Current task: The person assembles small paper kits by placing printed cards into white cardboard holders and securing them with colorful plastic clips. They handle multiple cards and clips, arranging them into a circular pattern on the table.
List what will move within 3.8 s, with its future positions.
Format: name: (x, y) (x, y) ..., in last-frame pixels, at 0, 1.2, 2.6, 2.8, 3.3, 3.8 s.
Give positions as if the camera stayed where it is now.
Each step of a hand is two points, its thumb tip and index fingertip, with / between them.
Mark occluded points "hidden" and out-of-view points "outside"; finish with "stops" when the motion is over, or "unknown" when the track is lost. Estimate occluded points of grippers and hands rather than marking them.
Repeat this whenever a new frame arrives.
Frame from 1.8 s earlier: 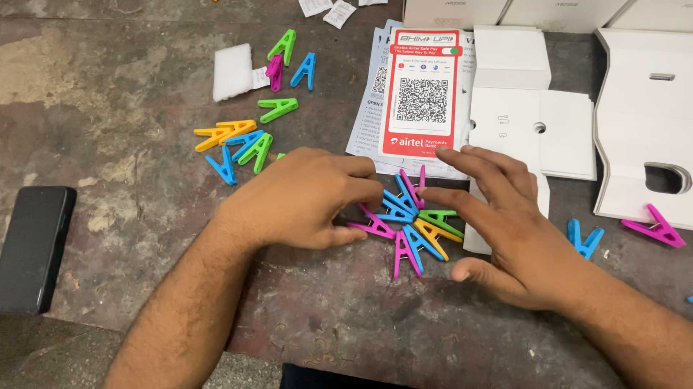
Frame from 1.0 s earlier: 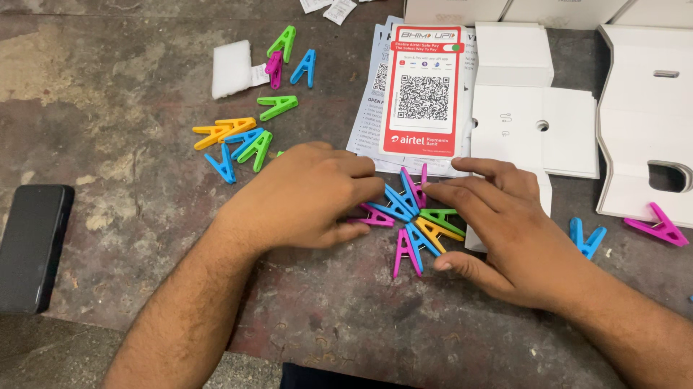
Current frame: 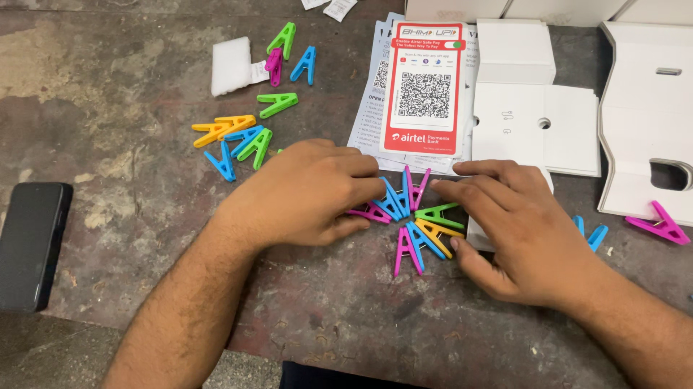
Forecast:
green plastic clip: (257, 147) (262, 140) (451, 234) (429, 221) (433, 229) (371, 233)
left hand: (366, 221)/(366, 193) (260, 149)/(256, 127) (444, 251)/(450, 218) (443, 255)/(421, 217) (421, 255)/(406, 210) (371, 253)/(370, 226)
right hand: (459, 242)/(440, 186) (445, 240)/(443, 189) (456, 272)/(462, 222) (438, 285)/(475, 211) (449, 245)/(458, 220) (455, 249)/(461, 215)

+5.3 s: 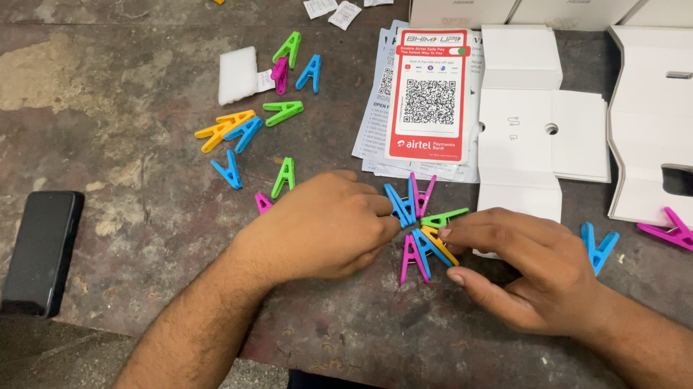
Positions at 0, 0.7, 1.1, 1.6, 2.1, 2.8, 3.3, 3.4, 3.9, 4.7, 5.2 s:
green plastic clip: hidden hidden (385, 235) (358, 231) (358, 231) (379, 234) (383, 233) (383, 232) hidden hidden hidden
green plastic clip: (283, 111) (283, 111) (283, 111) (284, 109) (379, 243) (369, 248) (376, 247) (376, 245) (382, 235) hidden hidden
pink plastic clip: (369, 217) (369, 217) (369, 217) (369, 217) hidden hidden (384, 218) (383, 218) (381, 209) (377, 196) (370, 198)
blue plastic clip: (398, 206) (398, 206) (398, 206) (398, 206) (398, 206) (398, 206) (398, 206) (398, 206) (386, 203) stops
left hand: (374, 247)/(370, 235) (380, 252)/(373, 236) (379, 246)/(368, 225) (283, 121)/(271, 106) (376, 260)/(368, 228) (370, 268)/(358, 236) (366, 260)/(357, 240) (367, 258)/(358, 238) (373, 249)/(358, 230) (377, 271)/(377, 242) (398, 277)/(386, 253)
right hand: (452, 271)/(452, 236) (458, 244)/(450, 207) (459, 246)/(451, 209) (459, 242)/(452, 207) (433, 285)/(405, 246) (434, 290)/(410, 256) (437, 286)/(420, 257) (437, 285)/(420, 256) (437, 277)/(427, 248) (457, 240)/(451, 217) (459, 234)/(453, 215)

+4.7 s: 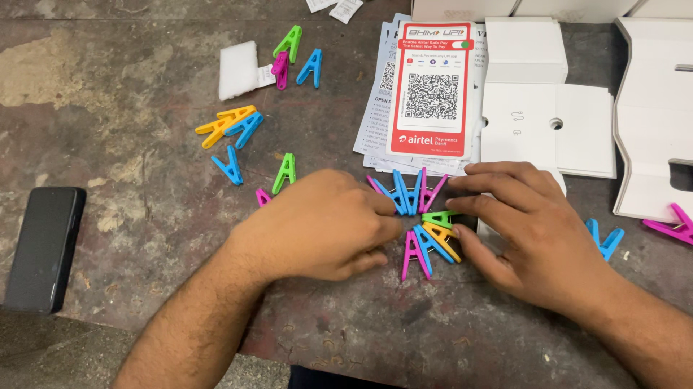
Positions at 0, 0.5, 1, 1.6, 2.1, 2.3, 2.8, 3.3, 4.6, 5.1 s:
pink plastic clip: (280, 70) (280, 70) (280, 70) (280, 70) (290, 66) (295, 75) (304, 110) (371, 189) (387, 266) hidden
left hand: (379, 266)/(379, 236) (400, 271)/(388, 247) (390, 267)/(374, 242) (278, 106)/(264, 62) (294, 106)/(289, 85) (302, 111)/(295, 58) (316, 122)/(295, 107) (343, 212)/(355, 178) (378, 277)/(370, 252) (381, 273)/(368, 234)
right hand: (460, 235)/(454, 211) (463, 229)/(457, 210) (462, 234)/(460, 207) (459, 238)/(461, 210) (455, 240)/(454, 209) (457, 241)/(456, 210) (455, 241)/(455, 208) (452, 253)/(451, 212) (442, 268)/(444, 240) (441, 268)/(441, 240)

